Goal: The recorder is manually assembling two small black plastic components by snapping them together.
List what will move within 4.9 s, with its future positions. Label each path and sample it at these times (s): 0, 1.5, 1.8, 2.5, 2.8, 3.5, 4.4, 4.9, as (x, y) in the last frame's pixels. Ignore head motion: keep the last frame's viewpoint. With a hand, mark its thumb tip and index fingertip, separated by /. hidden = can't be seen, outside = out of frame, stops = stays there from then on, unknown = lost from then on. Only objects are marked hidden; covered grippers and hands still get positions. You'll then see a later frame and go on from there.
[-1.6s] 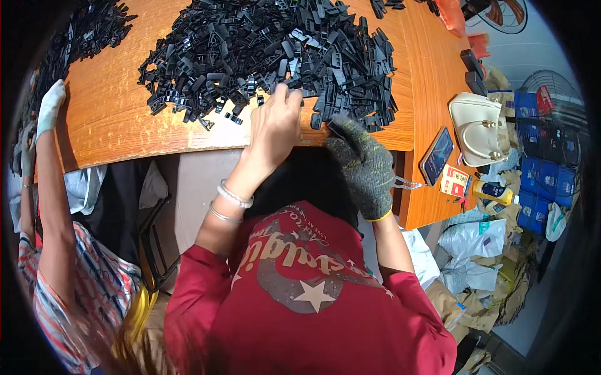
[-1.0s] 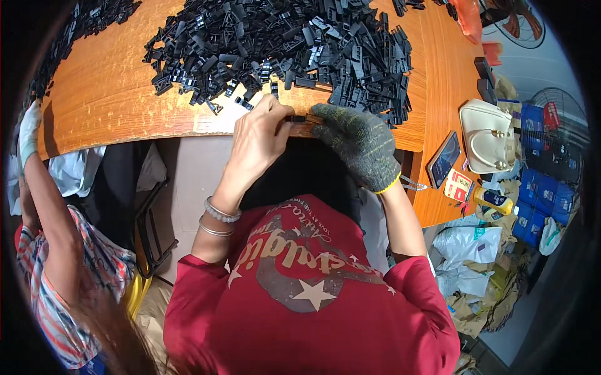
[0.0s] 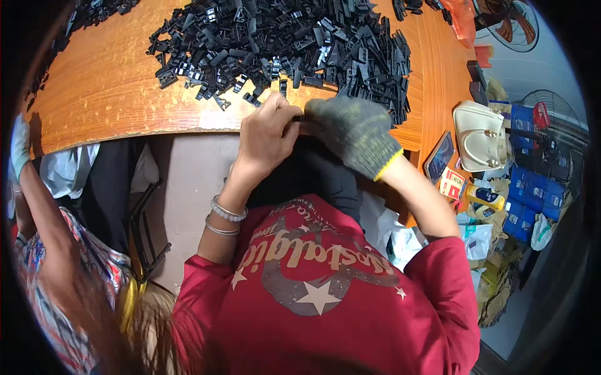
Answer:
black plastic clip body: hidden (361, 126) (356, 138) (316, 121) (306, 120) (307, 121) (357, 142) hidden
small black plastic clip insert: hidden hidden (280, 86) (300, 119) (299, 119) (292, 119) (346, 141) hidden
left hand: (296, 122)/(297, 112) (289, 106)/(298, 95) (280, 106)/(279, 105) (290, 121)/(293, 112) (295, 123)/(297, 113) (292, 124)/(289, 116) (339, 138)/(330, 136) (301, 88)/(302, 85)
right hand: (316, 125)/(322, 120) (346, 145)/(346, 124) (343, 149)/(345, 129) (316, 129)/(319, 116) (309, 127)/(312, 122) (313, 133)/(315, 121) (354, 150)/(347, 128) (419, 235)/(426, 230)

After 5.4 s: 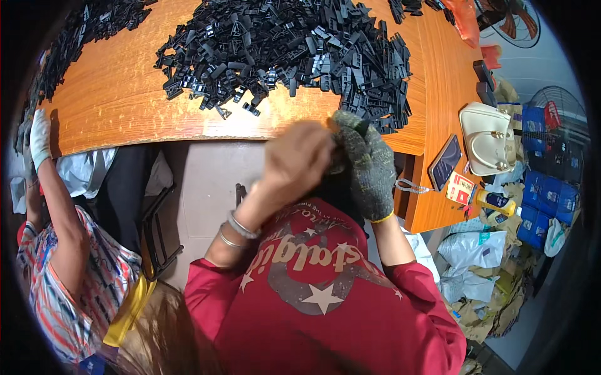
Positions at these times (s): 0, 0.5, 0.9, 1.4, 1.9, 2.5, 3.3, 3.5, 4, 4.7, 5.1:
black plastic clip body: (361, 128) (348, 128) (324, 124) (319, 125) (313, 122) (362, 142) (400, 168) hidden hidden hidden hidden
small black plastic clip insert: hidden (308, 113) (306, 123) (309, 124) (305, 122) (349, 141) (387, 166) hidden hidden hidden hidden
black plastic clip body: hidden hidden hidden hidden hidden hidden hidden (380, 160) (367, 157) (327, 129) (325, 127)
left hand: (327, 145)/(328, 133) (299, 113)/(300, 106) (299, 128)/(299, 119) (302, 127)/(302, 117) (303, 129)/(305, 115) (347, 137)/(344, 124) (383, 169)/(382, 156) (319, 103)/(309, 102) (292, 90)/(286, 79) (305, 128)/(305, 120) (304, 127)/(306, 119)
right hand: (346, 131)/(339, 117) (344, 141)/(349, 124) (324, 134)/(328, 120) (319, 131)/(328, 124) (311, 134)/(321, 126) (356, 155)/(353, 133) (396, 174)/(411, 144) (374, 182)/(378, 159) (369, 182)/(359, 170) (331, 138)/(334, 122) (325, 134)/(329, 122)

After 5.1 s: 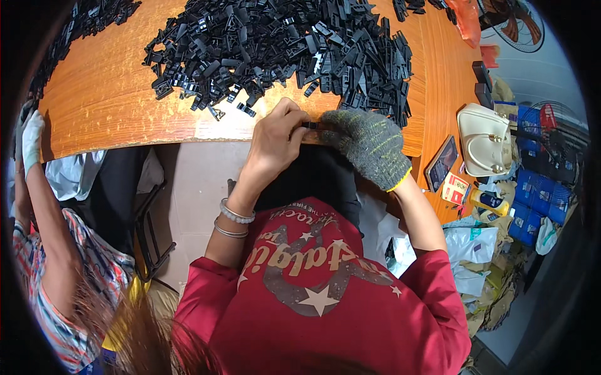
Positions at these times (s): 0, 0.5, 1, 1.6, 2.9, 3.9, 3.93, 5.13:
black plastic clip body: (324, 128) (318, 124) (315, 126) (361, 158) hidden hidden hidden hidden
small black plastic clip insert: (309, 125) (309, 124) (302, 125) (350, 152) hidden hidden hidden hidden
black plastic clip body: hidden hidden hidden hidden (358, 145) (328, 138) (326, 138) (312, 128)
left hand: (302, 127)/(304, 119) (305, 129)/(309, 119) (302, 128)/(304, 120) (346, 152)/(340, 145) (311, 89)/(307, 85) (308, 130)/(303, 125) (307, 130)/(304, 124) (304, 134)/(303, 122)
right hand: (325, 136)/(329, 122) (310, 135)/(325, 129) (314, 134)/(320, 120) (360, 173)/(358, 157) (351, 155)/(342, 147) (333, 154)/(337, 135) (332, 153)/(336, 134) (319, 139)/(326, 132)

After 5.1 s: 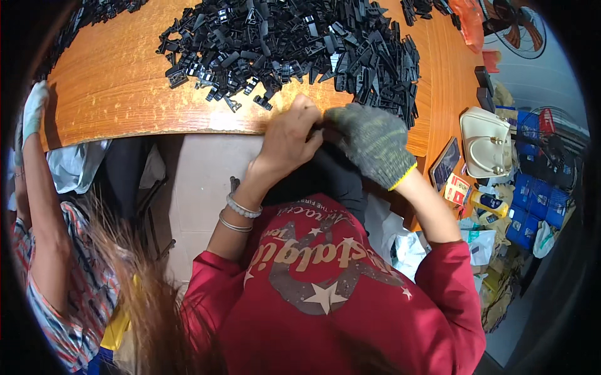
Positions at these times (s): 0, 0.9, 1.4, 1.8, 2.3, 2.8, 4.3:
left hand: (317, 130)/(317, 118) (358, 137)/(345, 131) (360, 118)/(352, 115) (343, 111)/(338, 114) (332, 118)/(329, 115) (330, 144)/(328, 142) (299, 130)/(302, 121)
right hand: (332, 136)/(338, 129) (409, 206)/(412, 198) (385, 204)/(389, 196) (359, 163)/(360, 152) (360, 145)/(364, 132) (346, 148)/(343, 125) (315, 130)/(319, 126)

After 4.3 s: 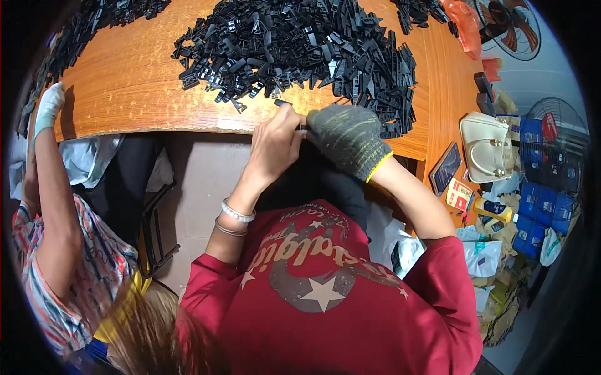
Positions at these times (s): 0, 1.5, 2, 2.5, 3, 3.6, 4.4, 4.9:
black plastic clip body: hidden (342, 121) (331, 122) (329, 124) (327, 123) (353, 142) hidden hidden
small black plastic clip insert: hidden hidden (314, 120) (317, 122) (319, 121) (341, 140) hidden hidden
left hand: (300, 133)/(302, 124) (300, 118)/(298, 104) (310, 122)/(309, 115) (312, 123)/(313, 117) (315, 124)/(314, 119) (339, 137)/(334, 136) (349, 114)/(341, 115) (301, 86)/(287, 83)
right hand: (315, 133)/(319, 129) (331, 146)/(333, 135) (340, 133)/(341, 120) (329, 132)/(340, 125) (327, 130)/(339, 125) (341, 156)/(339, 136) (409, 200)/(411, 190) (351, 147)/(354, 126)

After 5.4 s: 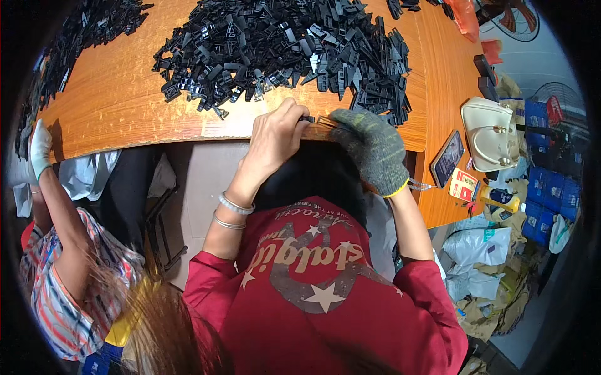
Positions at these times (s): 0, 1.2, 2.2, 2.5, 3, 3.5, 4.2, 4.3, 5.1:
black plastic clip body: (329, 123) (314, 121) (337, 142) (347, 150) hidden hidden hidden hidden hidden
small black plastic clip insert: (307, 119) (308, 123) (324, 141) (336, 147) hidden hidden hidden hidden hidden
black plastic clip body: hidden hidden hidden hidden hidden hidden (344, 145) (339, 147) (334, 131)
small black plastic clip insert: hidden hidden hidden hidden hidden hidden hidden (283, 109) (317, 127)
left hand: (305, 122)/(305, 115) (307, 130)/(307, 121) (314, 134)/(317, 131) (316, 132)/(300, 115) (299, 104)/(280, 65) (341, 96)/(334, 81) (288, 117)/(288, 110) (283, 115)/(281, 107) (309, 129)/(311, 121)
right hand: (340, 136)/(340, 116) (311, 134)/(327, 128) (333, 153)/(326, 127) (343, 158)/(342, 140) (416, 247)/(416, 246) (364, 182)/(360, 172) (342, 161)/(345, 139) (338, 163)/(342, 143) (337, 141)/(341, 123)

